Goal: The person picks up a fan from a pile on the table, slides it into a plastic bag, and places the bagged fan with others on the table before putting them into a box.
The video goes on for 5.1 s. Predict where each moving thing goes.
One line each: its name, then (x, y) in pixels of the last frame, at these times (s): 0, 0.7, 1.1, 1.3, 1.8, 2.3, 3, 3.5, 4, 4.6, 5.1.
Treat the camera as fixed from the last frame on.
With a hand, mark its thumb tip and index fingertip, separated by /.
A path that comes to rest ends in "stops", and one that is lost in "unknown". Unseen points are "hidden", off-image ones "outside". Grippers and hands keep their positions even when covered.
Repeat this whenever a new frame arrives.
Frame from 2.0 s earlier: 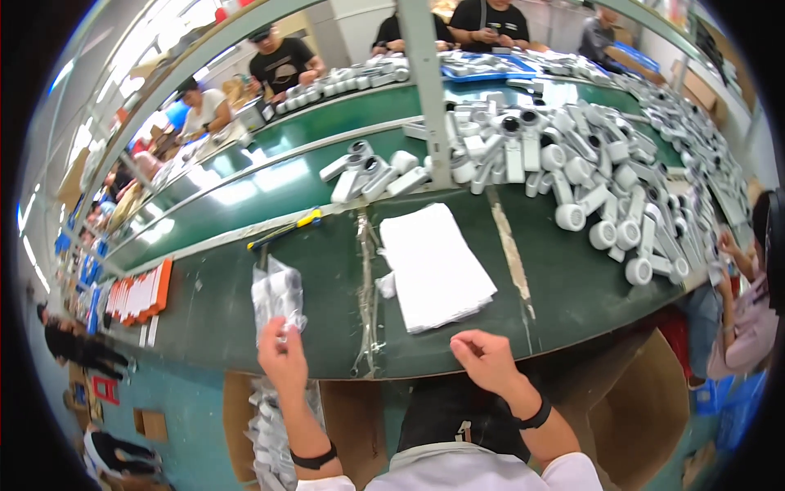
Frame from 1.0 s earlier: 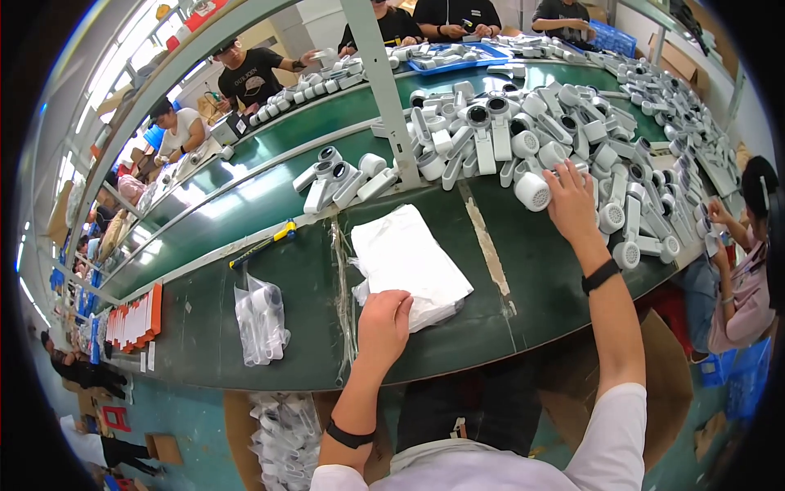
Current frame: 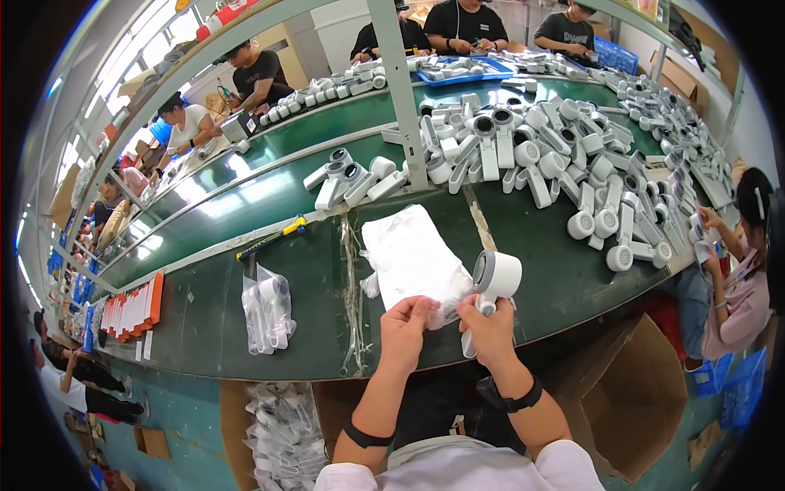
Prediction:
white handheld fan: (489, 293) (495, 358) (468, 350) (468, 333) (471, 311) (467, 298) (318, 295) (235, 328) stops
clear plastic bag: (432, 282) (444, 296) (459, 291) (455, 292) (467, 288) (467, 300) (322, 297) (235, 327) stops
left hand: (421, 298)/(429, 299) (440, 290)/(443, 288) (447, 303)/(456, 297) (440, 308)/(449, 302) (468, 328)/(472, 315) (439, 323)/(440, 306) (328, 328)/(330, 315) (245, 343)/(234, 345) (251, 346)/(242, 338) (243, 365)/(240, 361) (323, 339)/(319, 333)
right hand: (459, 305)/(467, 298) (489, 380)/(484, 332) (472, 368)/(473, 319) (464, 350)/(458, 314) (464, 312)/(469, 296) (460, 301)/(461, 298) (434, 336)/(432, 329) (442, 329)/(444, 328) (446, 329)/(446, 329) (443, 335)/(445, 333) (453, 320)/(454, 315)

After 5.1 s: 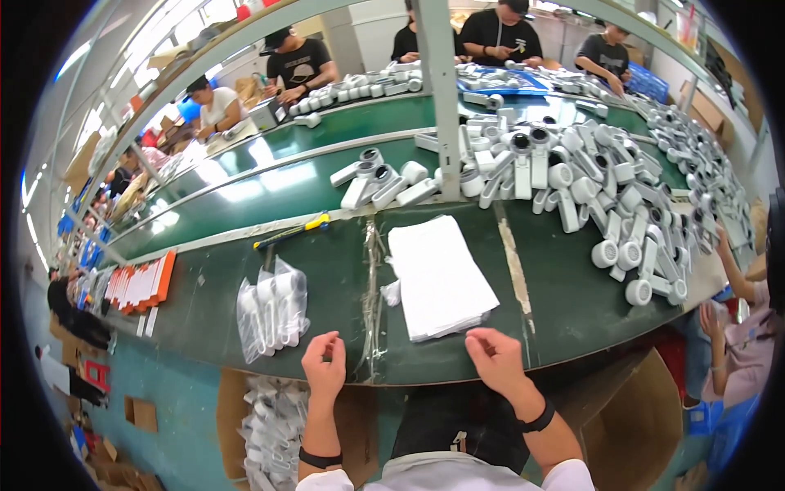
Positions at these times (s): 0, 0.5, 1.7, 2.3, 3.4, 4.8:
white handheld fan: (493, 187) (499, 185) (566, 260) (542, 315) (472, 342) (419, 305)
clear plastic bag: hidden hidden hidden (446, 276) (454, 290) (437, 302)
left hand: (337, 340)/(334, 333) (355, 343)/(353, 339) (402, 334)/(397, 322) (451, 311)/(448, 307) (442, 292)/(442, 287) (435, 336)/(436, 316)
right hand: (473, 337)/(474, 331) (488, 201)/(508, 195) (566, 291)/(564, 270) (520, 352)/(527, 315) (486, 359)/(491, 309) (484, 313)/(483, 300)

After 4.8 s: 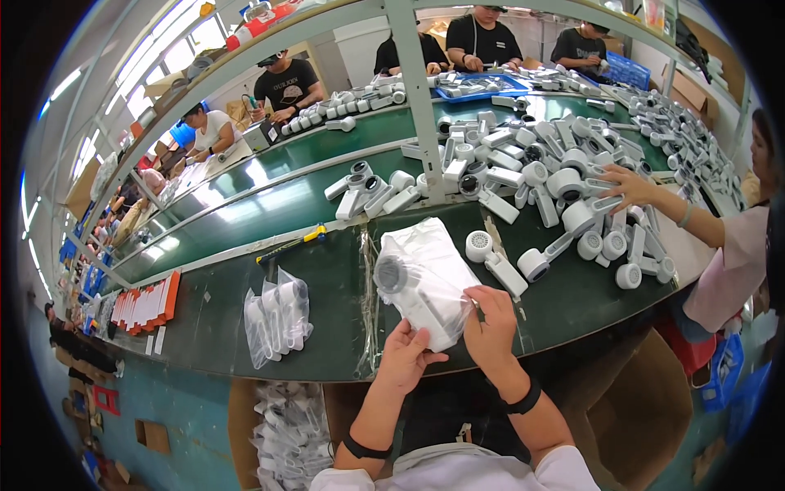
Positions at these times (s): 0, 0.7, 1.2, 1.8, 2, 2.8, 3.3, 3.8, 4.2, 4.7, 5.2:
white handheld fan: (408, 298) (222, 346) (250, 328) stops
clear plastic bag: (424, 295) (219, 347) (247, 327) stops
white handheld fan: hidden (551, 273) (551, 273) (548, 272) (554, 276) (469, 340) (463, 343) (462, 326) (468, 306) (454, 303) (449, 299)
clear plastic bag: hidden hidden hidden (433, 271) (434, 270) (437, 276) (445, 284) (442, 291) (459, 294) (456, 302) (452, 307)
left hand: (428, 329)/(428, 311) (239, 366)/(228, 367) (246, 352)/(233, 351) (441, 316)/(436, 308) (440, 311)/(436, 307) (440, 295)/(437, 289) (440, 292)/(441, 290) (435, 303)/(438, 299) (460, 325)/(461, 317) (459, 328)/(464, 323) (445, 329)/(446, 313)
right hand: (471, 303)/(469, 291) (466, 334)/(464, 332) (568, 313)/(569, 308) (559, 293)/(565, 276) (555, 298)/(559, 286) (485, 359)/(483, 326) (482, 357)/(482, 307) (474, 344)/(464, 315) (470, 326)/(482, 300) (465, 326)/(495, 285) (465, 315)/(469, 306)

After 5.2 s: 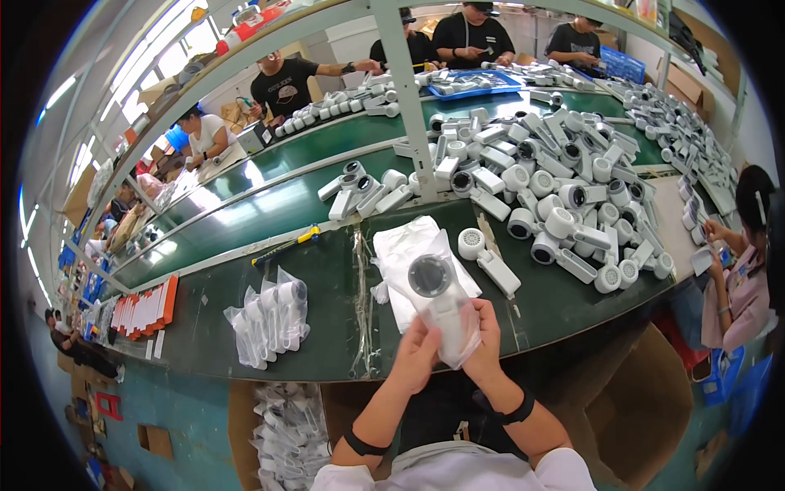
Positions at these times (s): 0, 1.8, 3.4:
white handheld fan: (439, 298) (235, 343) (236, 340)
clear plastic bag: (443, 306) (233, 346) (234, 341)
left hand: (436, 328)/(437, 312) (297, 333)/(272, 330) (293, 337)/(273, 332)
right hand: (456, 313)/(459, 305) (444, 344)/(446, 343) (444, 346)/(445, 345)

